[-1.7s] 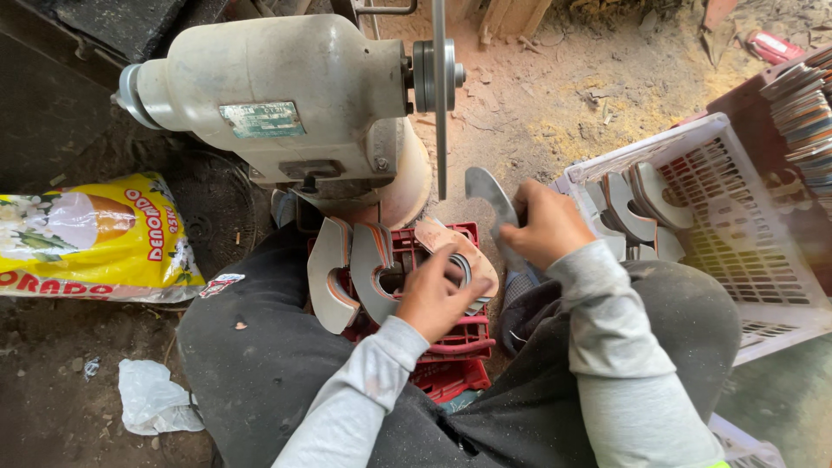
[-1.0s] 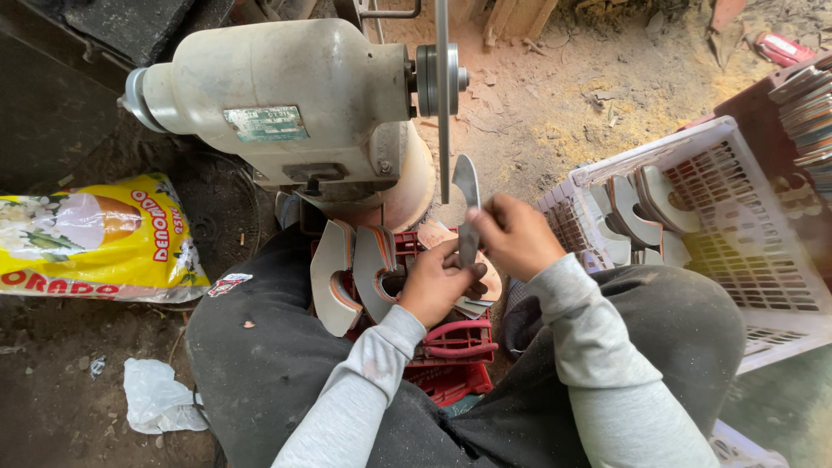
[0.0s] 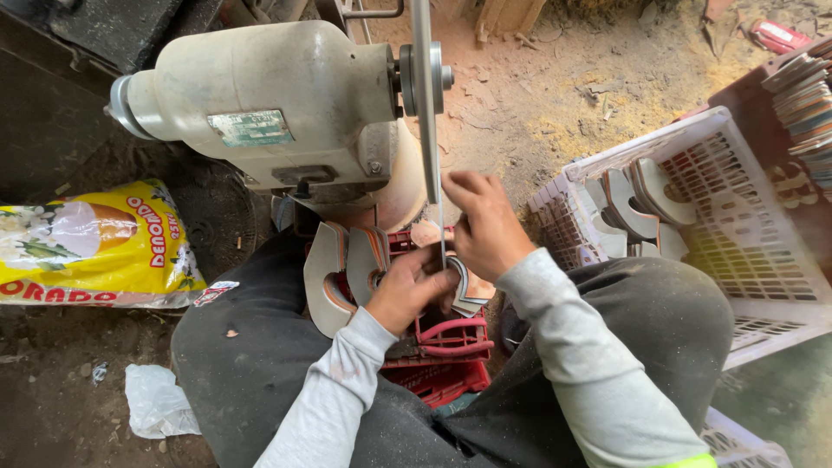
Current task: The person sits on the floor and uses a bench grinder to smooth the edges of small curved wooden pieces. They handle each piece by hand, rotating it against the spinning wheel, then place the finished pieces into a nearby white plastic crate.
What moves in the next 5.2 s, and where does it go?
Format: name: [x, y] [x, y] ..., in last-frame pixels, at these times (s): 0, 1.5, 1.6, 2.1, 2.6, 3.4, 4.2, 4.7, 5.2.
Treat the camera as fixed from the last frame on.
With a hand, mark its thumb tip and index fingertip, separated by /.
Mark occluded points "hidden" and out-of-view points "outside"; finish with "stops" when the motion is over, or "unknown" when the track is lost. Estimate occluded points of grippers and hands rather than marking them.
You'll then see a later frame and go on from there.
gray curved flat piece: [442, 234] [446, 219] [445, 211] [438, 243] [434, 286] [397, 263] outside stops
gray curved flat piece: [360, 266] [360, 266] [360, 266] [360, 266] [360, 266] [360, 266] [359, 327] [405, 417] [414, 432]
left hand: [454, 280]/[459, 262] [461, 254]/[465, 245] [456, 235]/[459, 241] [451, 281]/[457, 276] [435, 311]/[440, 288] [351, 242]/[343, 229] [335, 293]/[330, 305] [407, 443]/[418, 434] [413, 447]/[419, 429]
right hand: [467, 221]/[442, 185] [472, 198]/[451, 162] [471, 188]/[447, 148] [469, 227]/[443, 185] [481, 270]/[465, 240] [441, 274]/[439, 246] [369, 353]/[392, 343] [405, 443]/[399, 431] [424, 451]/[420, 433]

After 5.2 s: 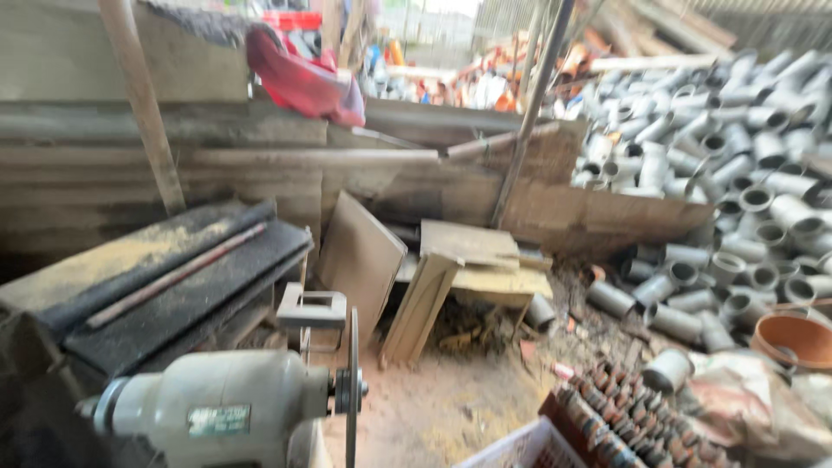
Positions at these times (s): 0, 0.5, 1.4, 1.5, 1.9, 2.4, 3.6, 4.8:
gray curved flat piece: [415, 424] [426, 435] [453, 269] [452, 271] [478, 304] [472, 263] [472, 281] [496, 311]
left hand: [407, 449]/[411, 436] [431, 421]/[423, 393] [460, 300]/[466, 286] [460, 301]/[466, 289] [466, 345]/[458, 312] [481, 294]/[485, 279] [477, 323]/[482, 306] [521, 391]/[503, 360]
right hand: [418, 451]/[415, 436] [435, 421]/[435, 416] [473, 257]/[457, 230] [472, 259]/[456, 232] [504, 293]/[477, 282] [489, 244]/[475, 221] [491, 276]/[473, 249] [502, 343]/[500, 313]

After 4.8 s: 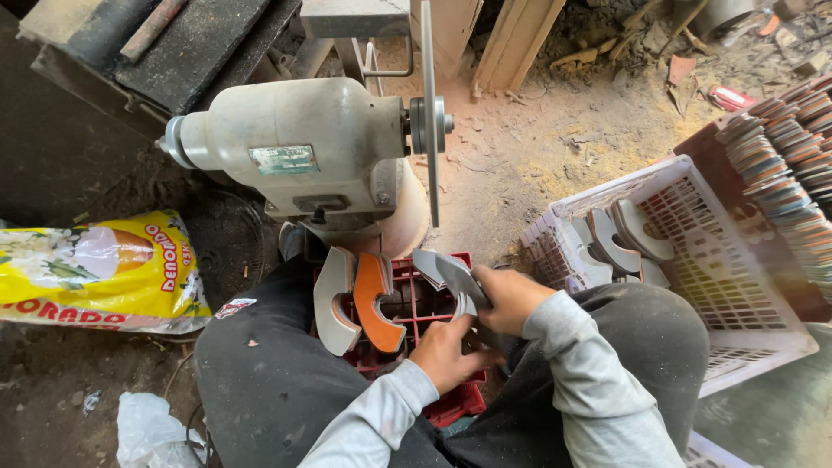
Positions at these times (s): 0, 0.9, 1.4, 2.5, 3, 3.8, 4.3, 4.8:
gray curved flat piece: [464, 281] [441, 227] [441, 265] [440, 243] [440, 254] [440, 253] [451, 244] [442, 256]
left hand: [495, 359]/[478, 331] [451, 253]/[460, 249] [457, 308]/[448, 287] [454, 279]/[459, 270] [457, 300]/[447, 277] [457, 300]/[449, 279] [466, 291]/[463, 277] [454, 295]/[458, 284]
right hand: [475, 314]/[473, 285] [468, 218]/[442, 188] [473, 255]/[450, 247] [464, 229]/[444, 207] [479, 254]/[453, 249] [470, 254]/[446, 240] [472, 232]/[457, 222] [462, 243]/[444, 228]

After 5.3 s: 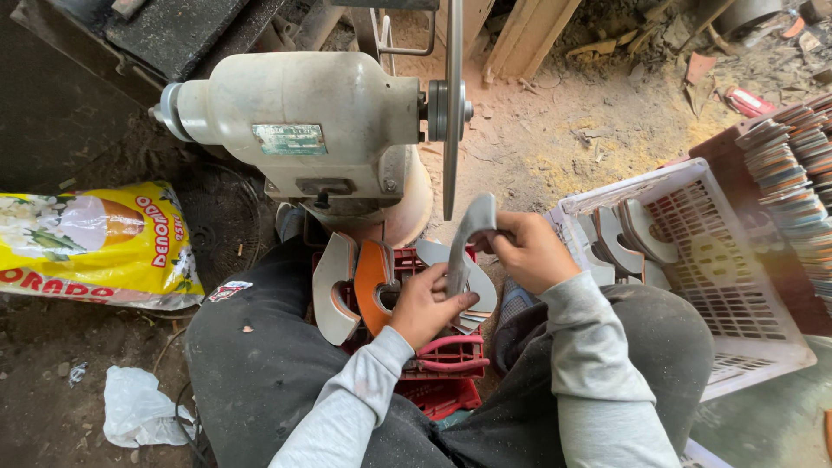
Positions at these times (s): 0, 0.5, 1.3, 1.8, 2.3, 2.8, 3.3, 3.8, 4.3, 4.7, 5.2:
gray curved flat piece: [463, 241] [449, 241] [456, 271] [472, 291] [488, 252] [473, 222] [456, 236] [489, 284] [486, 248] [485, 247] [462, 255]
left hand: [473, 297]/[467, 275] [462, 288]/[460, 275] [442, 295]/[433, 251] [477, 302]/[466, 299] [449, 279]/[433, 258] [473, 279]/[472, 255] [456, 282]/[464, 269] [454, 333]/[450, 303] [465, 310]/[449, 265] [468, 299]/[457, 274] [419, 255]/[418, 242]
right hand: [493, 238]/[473, 230] [481, 235]/[456, 219] [490, 267]/[487, 256] [492, 291]/[484, 287] [510, 257]/[507, 252] [483, 220]/[470, 210] [468, 241]/[451, 202] [531, 252]/[520, 231] [483, 264]/[489, 244] [492, 237]/[505, 213] [484, 269]/[486, 260]

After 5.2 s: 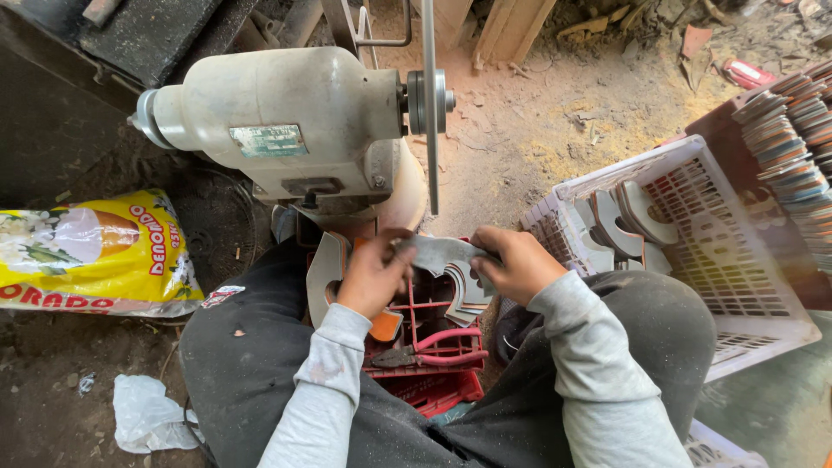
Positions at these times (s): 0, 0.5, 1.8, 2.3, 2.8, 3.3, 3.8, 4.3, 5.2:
gray curved flat piece: [449, 252] [448, 263] [466, 278] stops
orange curved flat piece: [363, 282] [363, 282] [399, 309] [463, 267] [445, 208] [459, 247] [441, 204] [454, 226] [457, 234]
left hand: [411, 253]/[410, 241] [371, 256]/[362, 245] [384, 256]/[377, 244] [463, 319]/[470, 299] [460, 251]/[464, 241] [452, 288]/[435, 253] [456, 249]/[456, 237] [464, 274]/[446, 239] [455, 282]/[437, 247]
right hand: [477, 264]/[478, 254] [466, 278]/[474, 245] [446, 305]/[442, 293] [482, 233]/[483, 209] [463, 195]/[445, 168] [478, 229]/[461, 218] [459, 197]/[440, 168] [476, 223]/[461, 205] [475, 231]/[458, 221]

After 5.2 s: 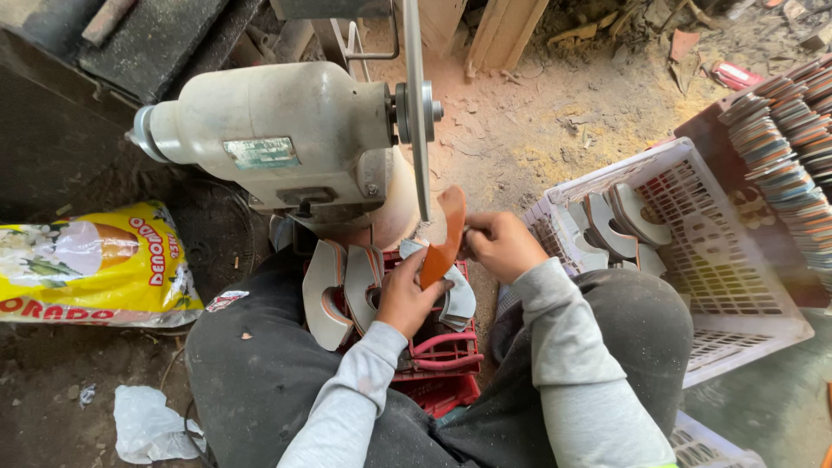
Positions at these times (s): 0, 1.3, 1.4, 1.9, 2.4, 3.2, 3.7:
orange curved flat piece: [449, 239] [470, 291] [464, 284] [443, 216] [432, 215] [435, 218] [446, 252]
left hand: [449, 286]/[431, 252] [467, 332]/[444, 276] [470, 334]/[448, 264] [463, 276]/[455, 241] [445, 254]/[449, 229] [448, 247]/[453, 224] [463, 312]/[441, 266]
right hand: [468, 236]/[451, 226] [487, 281]/[474, 252] [483, 271]/[475, 247] [457, 216]/[443, 193] [459, 216]/[430, 184] [455, 206]/[435, 184] [474, 251]/[452, 251]

